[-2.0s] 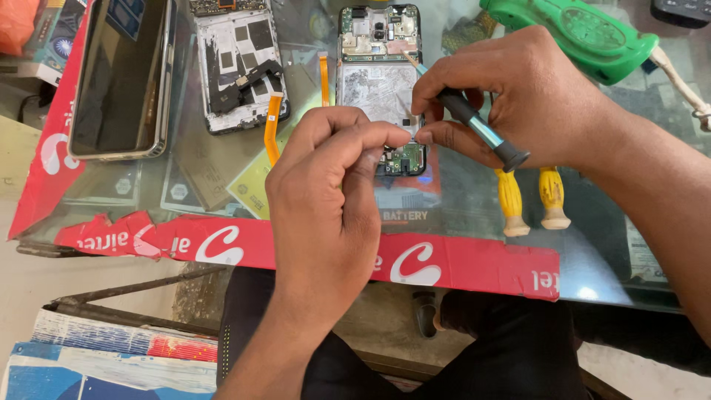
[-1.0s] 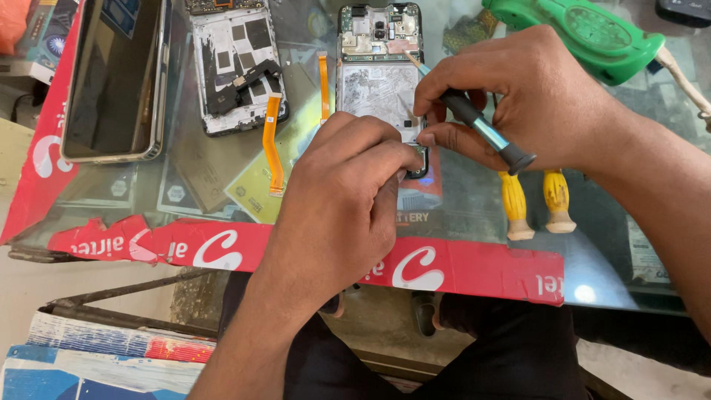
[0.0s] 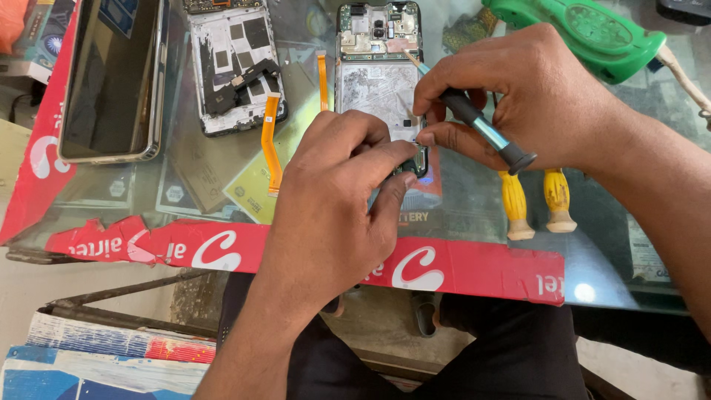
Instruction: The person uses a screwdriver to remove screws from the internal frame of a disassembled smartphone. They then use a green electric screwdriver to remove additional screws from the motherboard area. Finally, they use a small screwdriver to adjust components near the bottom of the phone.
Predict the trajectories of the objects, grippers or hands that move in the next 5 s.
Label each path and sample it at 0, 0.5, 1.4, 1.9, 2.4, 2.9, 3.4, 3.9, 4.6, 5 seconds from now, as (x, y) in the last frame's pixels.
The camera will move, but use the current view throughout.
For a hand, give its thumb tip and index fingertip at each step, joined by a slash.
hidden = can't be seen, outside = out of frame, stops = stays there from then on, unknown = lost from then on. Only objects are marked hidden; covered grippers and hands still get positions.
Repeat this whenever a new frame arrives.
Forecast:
black and teal precision screwdriver: (471, 116) (474, 115) (473, 115) (472, 115) (474, 115) (474, 116) (477, 116) (487, 114) (522, 117) (519, 114)
left hand: (402, 181)/(410, 155) (399, 184)/(421, 157) (402, 175)/(412, 159) (379, 184)/(403, 169) (390, 188)/(400, 180) (401, 193)/(414, 174) (399, 192)/(418, 173) (362, 199)/(364, 166) (388, 221)/(378, 169) (385, 220)/(386, 169)
right hand: (426, 139)/(426, 106) (430, 137)/(428, 105) (428, 139)/(428, 106) (426, 140)/(427, 106) (426, 141)/(427, 107) (426, 140)/(427, 106) (430, 140)/(430, 107) (436, 133)/(436, 100) (462, 155)/(456, 131) (460, 155)/(454, 132)

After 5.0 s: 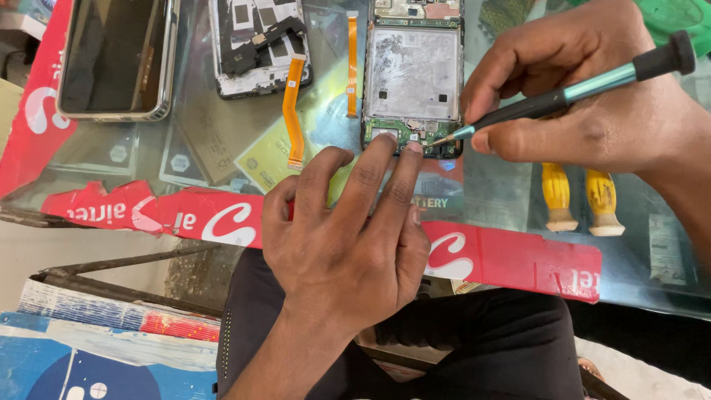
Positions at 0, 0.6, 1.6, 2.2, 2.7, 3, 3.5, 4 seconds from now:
black and teal precision screwdriver: (553, 100) (562, 96) (550, 120) (562, 110) (566, 115) (565, 114) (561, 118) (633, 22)
right hand: (484, 140)/(480, 116) (488, 138)/(485, 110) (482, 154)/(481, 127) (485, 150)/(485, 124) (488, 152)/(490, 128) (490, 153)/(492, 127) (487, 156)/(488, 127) (538, 47)/(538, 28)

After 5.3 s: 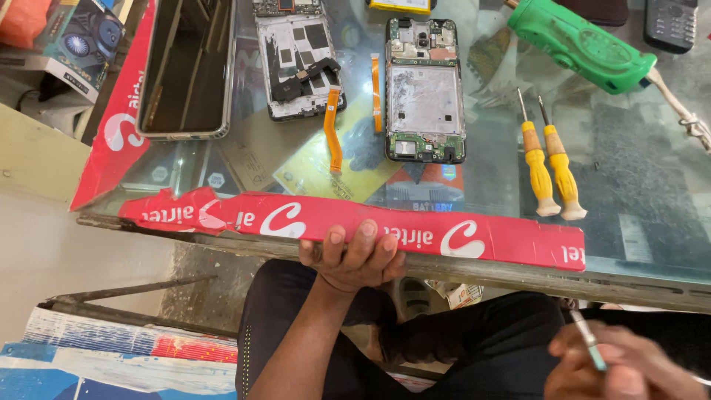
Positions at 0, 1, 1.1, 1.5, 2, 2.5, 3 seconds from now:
black and teal precision screwdriver: (600, 361) (500, 202) (498, 204) (497, 210) (496, 210) (494, 210) (491, 214)
left hand: (402, 257)/(390, 234) (415, 260)/(413, 235) (417, 261)/(413, 238) (419, 256)/(411, 242) (419, 255)/(410, 244) (418, 258)/(409, 244) (420, 264)/(410, 245)
right hand: (613, 349)/(602, 327) (455, 189)/(468, 174) (452, 190)/(466, 175) (450, 192)/(463, 178) (448, 191)/(461, 178) (447, 192)/(459, 178) (444, 194)/(456, 182)

